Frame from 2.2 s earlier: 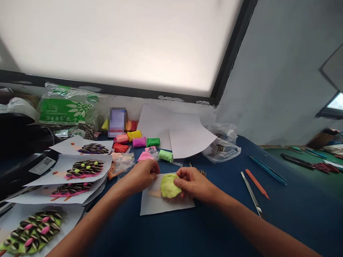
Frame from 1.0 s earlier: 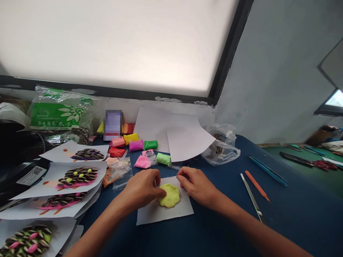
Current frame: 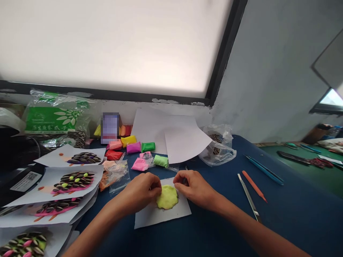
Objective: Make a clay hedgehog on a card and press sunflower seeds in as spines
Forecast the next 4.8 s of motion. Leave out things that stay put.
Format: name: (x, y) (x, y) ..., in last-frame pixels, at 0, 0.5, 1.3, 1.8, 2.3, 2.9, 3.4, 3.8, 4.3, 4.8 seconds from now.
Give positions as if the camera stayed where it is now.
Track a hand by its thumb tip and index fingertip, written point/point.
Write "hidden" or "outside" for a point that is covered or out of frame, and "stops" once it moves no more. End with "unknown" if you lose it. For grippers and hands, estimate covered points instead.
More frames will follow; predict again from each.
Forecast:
left hand: (158, 191)/(158, 196) (169, 185)/(171, 187) (168, 186)/(169, 188) (166, 184)/(168, 186) (168, 183)/(170, 187) (162, 211)/(169, 182) (165, 210)/(171, 181) (165, 210)/(172, 181) (165, 211)/(173, 184) (165, 210)/(173, 179)
right hand: (178, 184)/(174, 187) (177, 178)/(176, 182) (177, 184)/(171, 186) (179, 185)/(171, 191) (181, 188)/(171, 190) (186, 193)/(171, 183) (187, 203)/(175, 191) (190, 208)/(176, 195) (189, 213)/(176, 202) (192, 196)/(181, 201)

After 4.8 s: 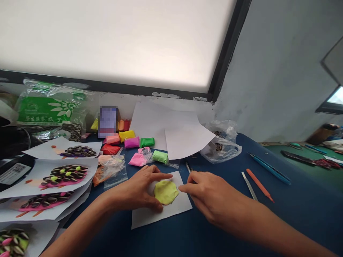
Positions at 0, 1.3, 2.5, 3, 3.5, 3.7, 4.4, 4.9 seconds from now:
left hand: (164, 209)/(173, 176) (159, 213)/(170, 182) (153, 211)/(170, 182) (152, 189)/(165, 174) (150, 185)/(163, 176) (149, 185)/(164, 175) (155, 184)/(165, 176) (162, 213)/(170, 177)
right hand: (194, 194)/(181, 199) (164, 200)/(167, 185) (176, 202)/(158, 203) (171, 207)/(157, 206) (173, 203)/(162, 207) (172, 203)/(160, 206) (179, 190)/(171, 195) (177, 197)/(166, 199)

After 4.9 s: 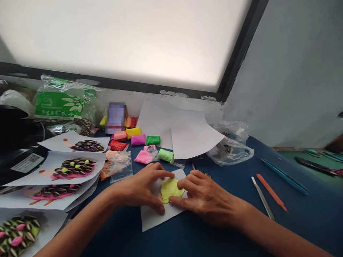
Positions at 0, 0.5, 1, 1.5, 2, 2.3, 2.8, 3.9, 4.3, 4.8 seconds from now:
left hand: (167, 214)/(175, 177) (167, 214)/(177, 179) (166, 214)/(177, 180) (166, 213)/(177, 179) (167, 214)/(177, 179) (167, 214)/(176, 179) (167, 214)/(176, 176) (160, 176)/(164, 178) (162, 177)/(161, 177) (172, 217)/(179, 185)
right hand: (183, 198)/(171, 200) (183, 195)/(178, 198) (173, 198)/(176, 201) (175, 194)/(178, 197) (178, 194)/(176, 199) (186, 196)/(175, 195) (189, 194)/(180, 198) (191, 188)/(184, 190) (177, 199)/(179, 199) (176, 203)/(182, 194)

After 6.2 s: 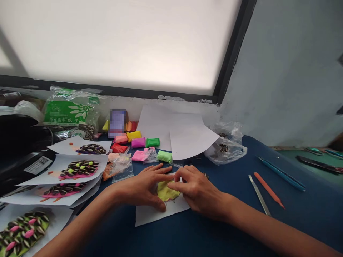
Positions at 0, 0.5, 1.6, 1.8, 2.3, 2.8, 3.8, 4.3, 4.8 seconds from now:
right hand: (182, 188)/(168, 188) (177, 198)/(166, 198) (168, 199)/(170, 194) (174, 194)/(167, 196) (176, 201)/(168, 204) (180, 199)/(172, 206) (177, 203)/(164, 203) (176, 204)/(165, 206) (181, 198)/(170, 200)

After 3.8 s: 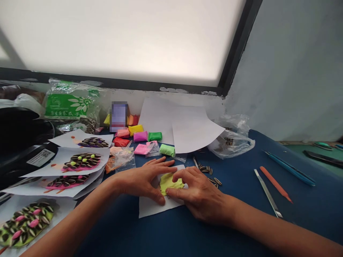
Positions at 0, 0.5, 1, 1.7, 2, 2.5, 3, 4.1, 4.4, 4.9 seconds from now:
right hand: (180, 195)/(167, 195) (180, 196)/(168, 198) (185, 191)/(173, 192) (190, 187)/(177, 189) (190, 186)/(179, 189) (191, 187)/(179, 188) (190, 186)/(179, 185) (185, 189)/(173, 182) (188, 187)/(176, 184) (188, 186)/(176, 183)

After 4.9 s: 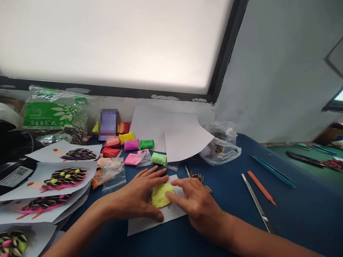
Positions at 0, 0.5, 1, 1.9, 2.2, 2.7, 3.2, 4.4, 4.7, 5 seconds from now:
right hand: (179, 196)/(167, 194) (176, 194)/(167, 191) (186, 190)/(171, 183) (185, 191)/(172, 185) (186, 194)/(169, 186) (171, 212)/(161, 197) (166, 217)/(156, 198) (175, 216)/(164, 201) (178, 207)/(170, 193) (178, 213)/(170, 200)

